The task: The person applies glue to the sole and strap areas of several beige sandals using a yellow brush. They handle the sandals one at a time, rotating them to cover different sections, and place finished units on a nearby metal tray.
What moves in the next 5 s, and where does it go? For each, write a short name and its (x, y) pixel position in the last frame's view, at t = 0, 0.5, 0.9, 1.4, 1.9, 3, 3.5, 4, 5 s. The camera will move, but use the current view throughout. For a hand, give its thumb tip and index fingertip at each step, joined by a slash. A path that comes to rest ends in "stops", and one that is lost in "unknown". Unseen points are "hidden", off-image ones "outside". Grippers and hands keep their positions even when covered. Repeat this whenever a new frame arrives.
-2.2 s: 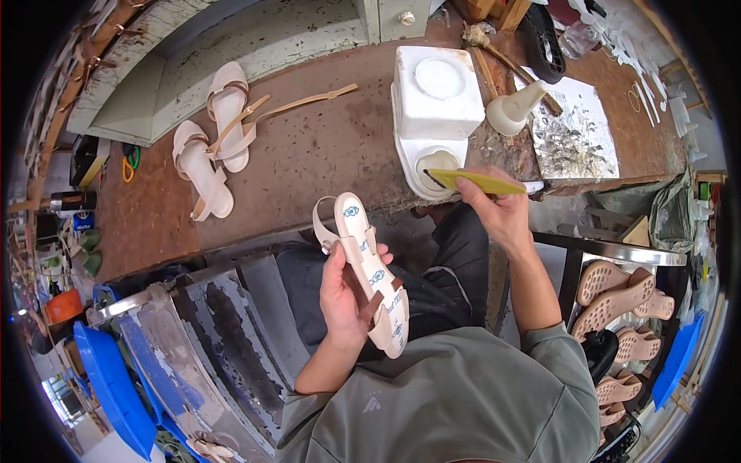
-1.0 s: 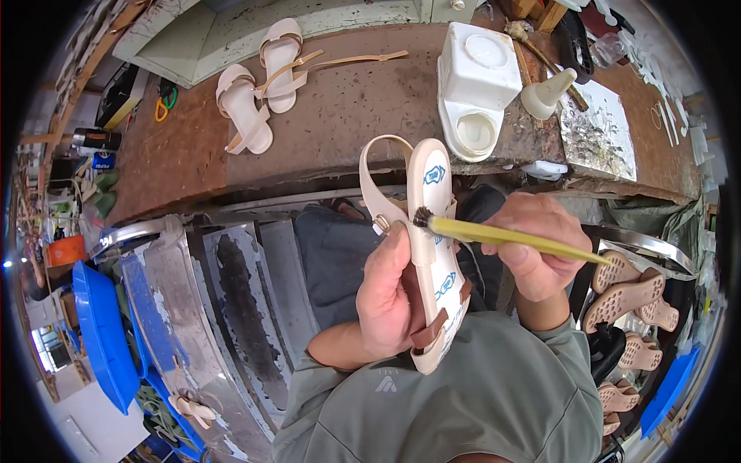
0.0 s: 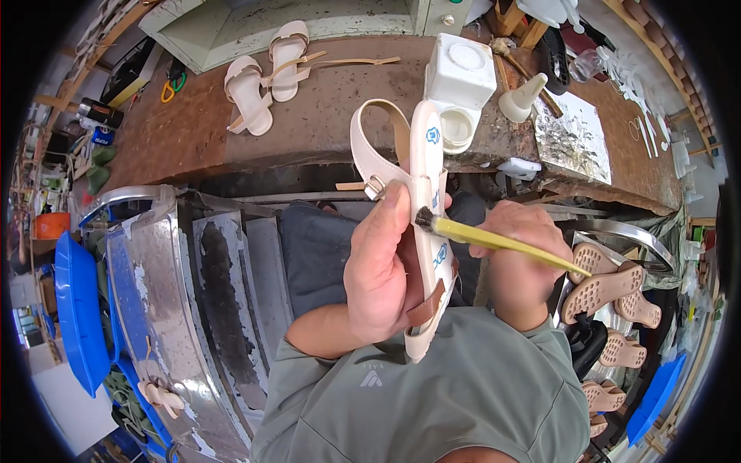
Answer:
yellow glue brush: (498, 241) (496, 269) (500, 288) (513, 292) (509, 298) (474, 196) (467, 208) (476, 250) (534, 314)
beige sandal with blue-printed sole: (425, 229) (423, 229) (418, 225) (414, 228) (411, 224) (332, 177) (325, 204) (298, 267) (280, 251)
left hand: (374, 190)/(423, 170) (383, 189)/(422, 159) (374, 187)/(418, 166) (379, 192)/(418, 165) (376, 195)/(422, 173) (271, 198)/(298, 123) (371, 265)/(380, 239) (380, 293)/(392, 272) (386, 275)/(384, 250)
right hand: (491, 253)/(498, 232) (488, 279)/(496, 261) (491, 299)/(497, 278) (505, 302)/(505, 279) (504, 304)/(504, 283) (464, 186)/(446, 186) (446, 198)/(443, 207) (466, 274)/(454, 237) (536, 333)/(525, 302)

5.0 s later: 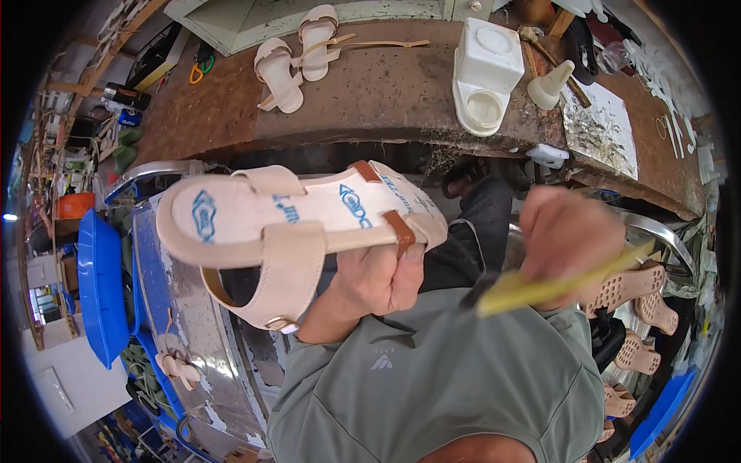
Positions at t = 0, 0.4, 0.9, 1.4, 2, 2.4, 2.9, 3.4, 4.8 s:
yellow glue brush: (553, 285) (536, 223) (511, 168) (548, 159) (506, 121) (483, 125) (520, 281) (522, 271) (501, 259)
beige sandal with blue-printed sole: (307, 218) (323, 200) (322, 198) (323, 148) (356, 125) (365, 142) (351, 172) (367, 199) (360, 190)
left hand: (410, 245)/(409, 219) (415, 246)/(410, 217) (394, 242)/(400, 211) (341, 177)/(331, 132) (376, 144)/(376, 124) (406, 190)/(412, 177) (391, 236)/(379, 165) (371, 255)/(384, 172) (383, 268)/(394, 266)
right hand: (555, 306)/(545, 272) (509, 242)/(508, 213) (505, 168)/(494, 153) (540, 159)/(534, 147) (495, 119)/(493, 117) (475, 128)/(466, 118) (497, 308)/(505, 274) (507, 297)/(512, 259) (494, 288)/(489, 260)

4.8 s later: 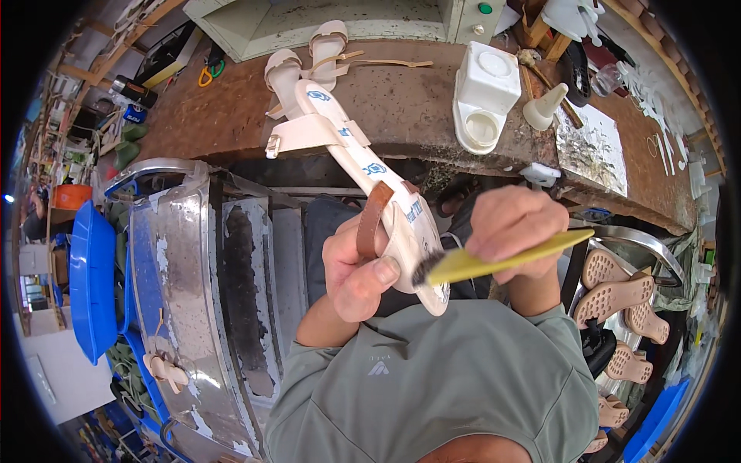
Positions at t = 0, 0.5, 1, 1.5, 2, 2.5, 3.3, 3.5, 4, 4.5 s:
yellow glue brush: (500, 257) (512, 179) (458, 160) (470, 190) (448, 269) (465, 281) (501, 313) (471, 306) (455, 320) (444, 366)
beige sandal with blue-printed sole: (373, 191) (343, 206) (356, 230) (361, 201) (371, 221) (372, 228) (389, 224) (377, 229) (362, 235) (356, 234)
left hand: (392, 263)/(400, 264) (291, 245)/(345, 190) (286, 245)/(325, 235) (371, 253)/(358, 224) (399, 254)/(403, 231) (382, 258)/(389, 232) (369, 274)/(348, 235) (369, 274)/(352, 239) (387, 266)/(376, 236) (384, 262)/(376, 232)
right hand: (493, 284)/(490, 257) (511, 179)/(505, 167) (436, 141)/(427, 154) (458, 155)/(448, 164) (440, 285)/(430, 263) (464, 295)/(461, 286) (488, 291)/(487, 288) (478, 316)/(477, 309) (451, 318)/(441, 316) (439, 357)/(431, 361)

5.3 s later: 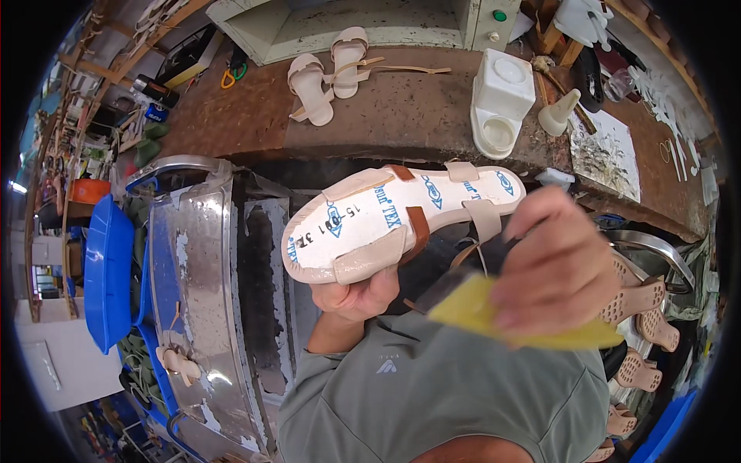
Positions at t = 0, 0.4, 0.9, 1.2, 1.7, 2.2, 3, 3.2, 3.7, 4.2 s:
yellow glue brush: (515, 316) (505, 179) (474, 195) (465, 203) (461, 198) (522, 147) (516, 148) (511, 169) (514, 211) (513, 244)
beige sandal with blue-printed sole: (396, 218) (337, 193) (345, 143) (343, 136) (353, 140) (393, 159) (440, 144) (440, 152) (436, 166) (424, 162)
left hand: (386, 254)/(373, 231) (276, 240)/(263, 215) (291, 166)/(251, 141) (391, 186)/(374, 121) (387, 180)/(403, 165) (393, 182)/(410, 181) (446, 194)/(453, 219) (449, 214)/(448, 236) (443, 242)/(450, 251) (430, 237)/(434, 249)
right hand: (513, 330)/(511, 313) (497, 157)/(479, 167) (458, 171)/(444, 179) (450, 177)/(440, 188) (445, 172)/(435, 189) (513, 146)/(513, 142) (510, 153)/(511, 139) (498, 177)/(505, 160) (503, 221)/(509, 203) (503, 253)/(508, 234)

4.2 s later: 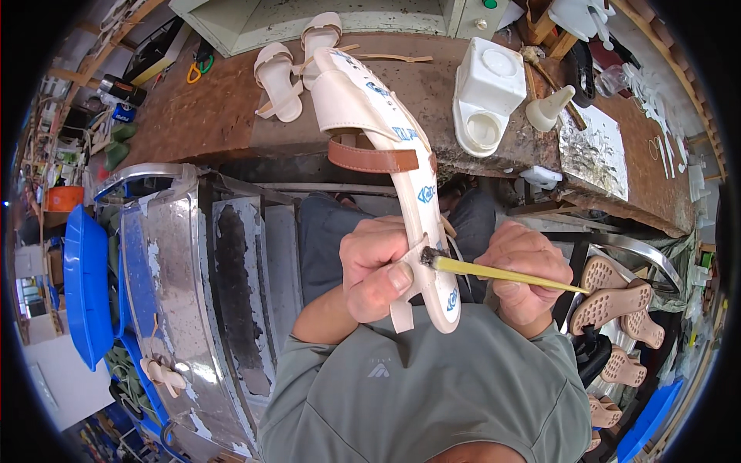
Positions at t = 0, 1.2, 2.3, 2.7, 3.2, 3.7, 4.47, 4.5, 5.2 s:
yellow glue brush: (500, 274) (500, 288) (497, 259) (524, 251) (502, 242) (492, 148) (458, 223) (465, 214) (613, 26)
beige sandal with blue-printed sole: (399, 179) (389, 186) (402, 203) (404, 203) (390, 216) (379, 220) (342, 122) (360, 106) hidden
left hand: (407, 274)/(411, 277) (399, 299)/(409, 292) (413, 319)/(415, 317) (410, 320)/(414, 317) (399, 332)/(406, 324) (369, 335)/(398, 322) (345, 201)/(343, 191) (348, 190)/(334, 180) unknown
right hand: (489, 283)/(496, 264) (489, 297)/(494, 278) (478, 281)/(505, 257) (496, 271)/(523, 239) (485, 270)/(495, 237) (485, 151)/(470, 135) (441, 199)/(429, 210) (445, 190)/(434, 200) outside

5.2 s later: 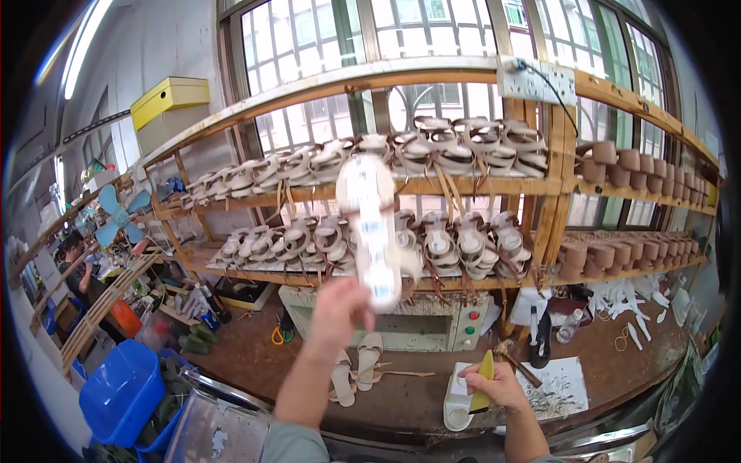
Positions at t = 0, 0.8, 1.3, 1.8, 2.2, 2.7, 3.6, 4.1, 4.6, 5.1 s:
yellow glue brush: (483, 382) (529, 381) (465, 395) (445, 441) outside (415, 436) (469, 419) (444, 438) outside outside
beige sandal with plain sole: (343, 380) (343, 380) (333, 378) (338, 437) outside outside (410, 451) (416, 454) outside outside
left hand: (365, 290)/(371, 293) (355, 196)/(353, 188) (333, 401)/(338, 389) (327, 413)/(330, 414) outside outside (397, 433)/(412, 434) (399, 438)/(421, 440) (387, 450)/(412, 444) (380, 455)/(404, 449)
right hand: (469, 377)/(462, 378) (537, 358)/(524, 363) (469, 390)/(461, 387) (444, 444)/(440, 430) outside/(373, 456) (412, 440)/(413, 429) (462, 420)/(462, 419) (438, 441)/(439, 435) outside outside

